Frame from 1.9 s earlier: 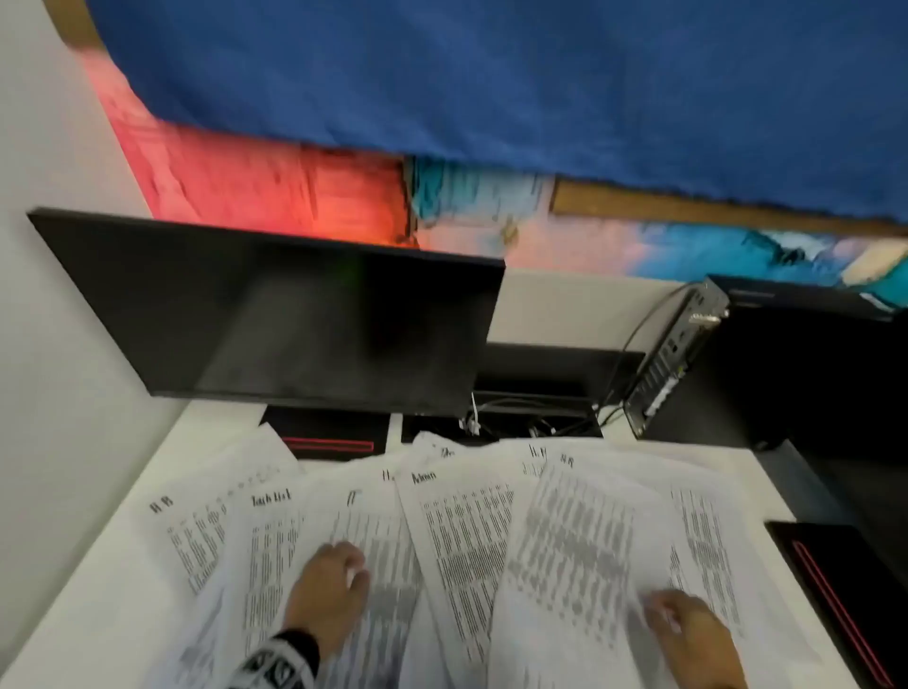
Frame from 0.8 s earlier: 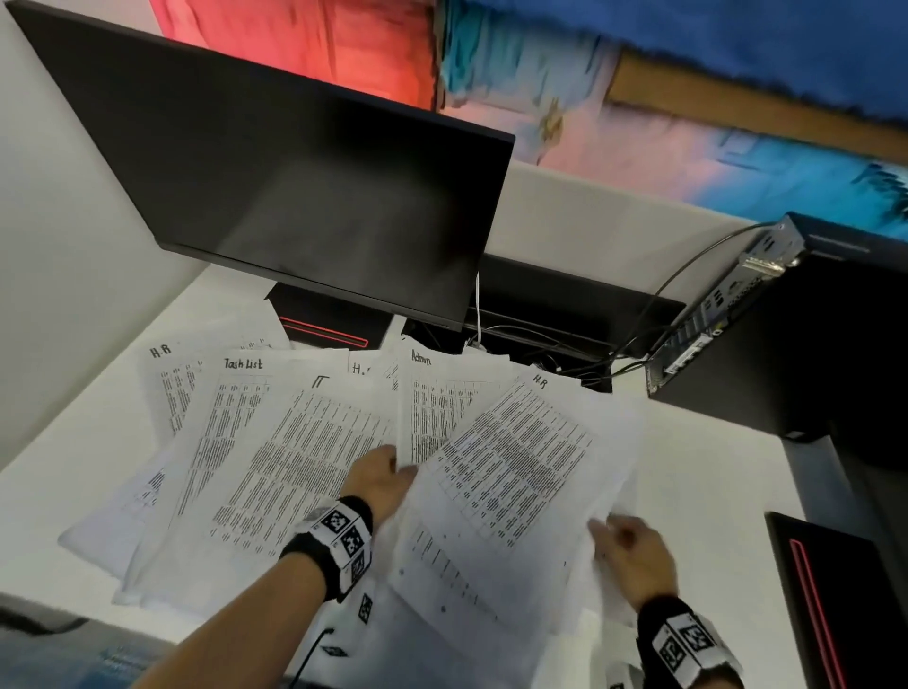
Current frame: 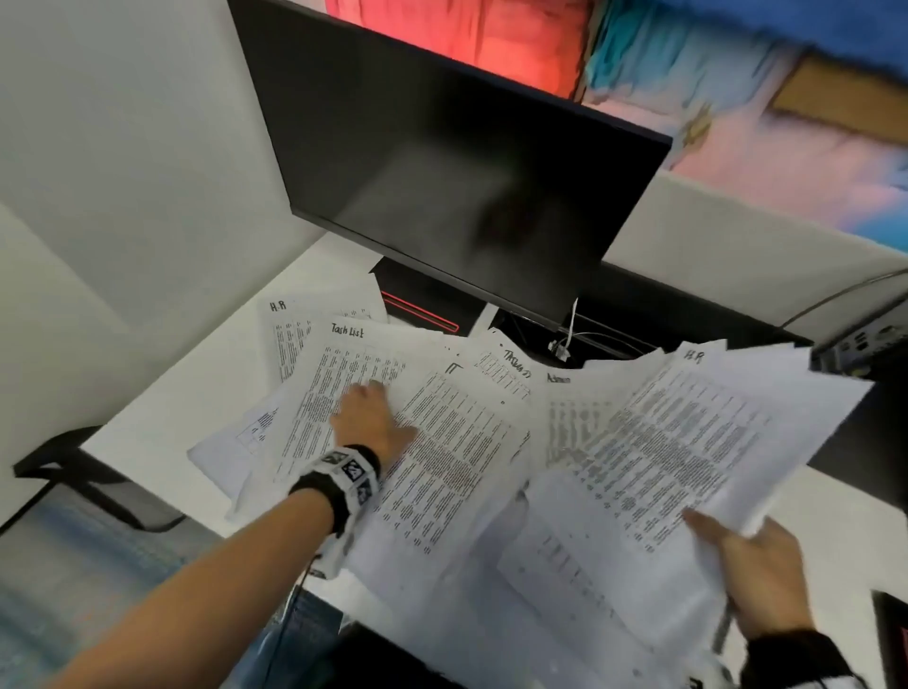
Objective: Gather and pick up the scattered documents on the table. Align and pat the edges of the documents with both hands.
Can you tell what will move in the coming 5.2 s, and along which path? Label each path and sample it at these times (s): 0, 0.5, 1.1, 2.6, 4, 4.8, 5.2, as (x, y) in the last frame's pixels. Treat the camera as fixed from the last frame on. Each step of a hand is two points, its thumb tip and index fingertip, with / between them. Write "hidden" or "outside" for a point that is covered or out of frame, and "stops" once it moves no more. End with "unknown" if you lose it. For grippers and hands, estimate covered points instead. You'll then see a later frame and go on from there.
stack of printed paper documents: (532, 469) (555, 442) (454, 458) (546, 286) (534, 314) (495, 271) (523, 319)
left hand: (425, 431)/(381, 393) (363, 416)/(296, 387) (404, 414)/(363, 398) (390, 310)/(405, 260) (459, 295)/(453, 262) (408, 282)/(422, 273) (332, 234)/(360, 247)
right hand: (687, 509)/(701, 508) (637, 498)/(637, 498) (497, 506)/(527, 496) (566, 365)/(596, 329) (545, 364)/(569, 336) (554, 376)/(545, 380) (627, 385)/(621, 359)

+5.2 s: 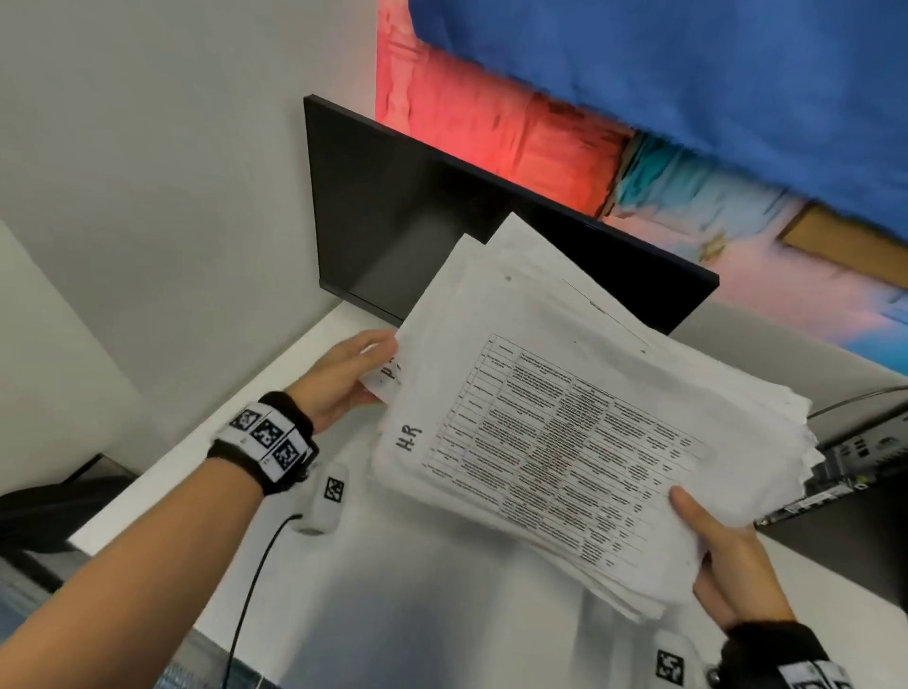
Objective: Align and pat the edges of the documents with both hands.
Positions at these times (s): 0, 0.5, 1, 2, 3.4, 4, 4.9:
stack of printed paper documents: (575, 426) (576, 417) (552, 444) (531, 439) (552, 448) (529, 437) (554, 454)
left hand: (401, 340)/(410, 341) (441, 409)/(436, 375) (454, 411)/(448, 395) (452, 371)/(445, 379) (459, 410)/(457, 396) (440, 346)/(438, 355) (455, 427)/(448, 391)
right hand: (672, 496)/(665, 468) (674, 489)/(668, 468) (619, 499)/(632, 481) (615, 493)/(677, 452) (615, 500)/(630, 481) (624, 492)/(656, 443) (632, 501)/(645, 482)

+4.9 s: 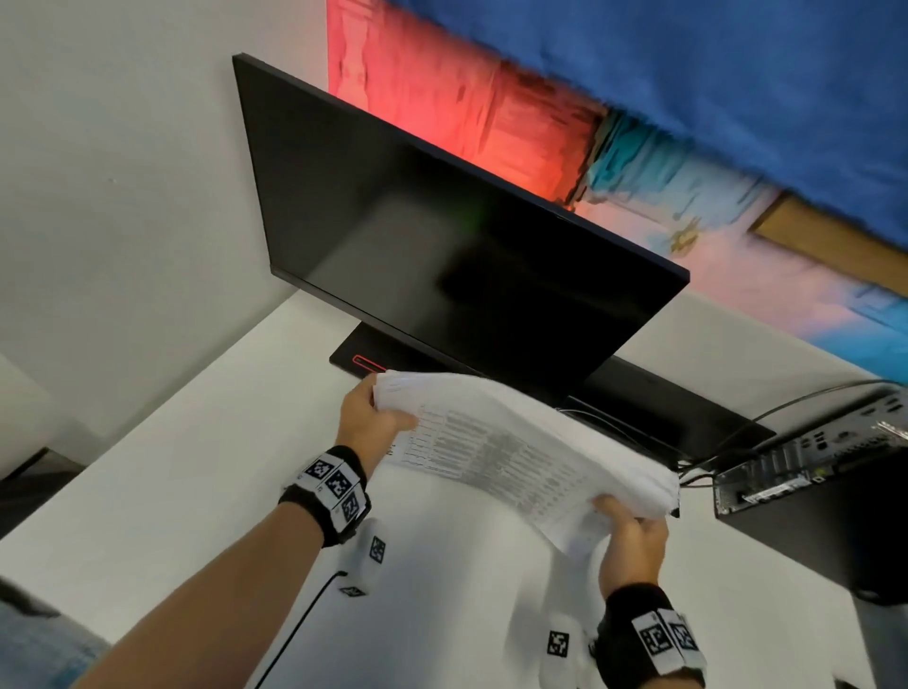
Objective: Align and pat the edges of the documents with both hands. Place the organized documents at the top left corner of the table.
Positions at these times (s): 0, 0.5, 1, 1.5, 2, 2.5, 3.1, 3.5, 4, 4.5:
stack of printed paper documents: (518, 455) (516, 470) (516, 468) (511, 462) (502, 467) (506, 433) (489, 403) (445, 396) (283, 469) (239, 448)
left hand: (414, 427)/(408, 390) (420, 432)/(414, 393) (432, 350)/(420, 373) (440, 356)/(423, 364) (442, 414)/(434, 403) (437, 416)/(423, 403) (445, 349)/(425, 351) (362, 369)/(318, 350) (224, 463)/(224, 462) (178, 438)/(159, 432)
right hand: (596, 502)/(610, 481) (599, 524)/(607, 500) (615, 487)/(622, 468) (644, 470)/(627, 467) (576, 496)/(598, 475) (552, 486)/(585, 475) (543, 439)/(578, 373) (504, 434)/(496, 410) (406, 514)/(411, 504) (473, 589)/(481, 584)

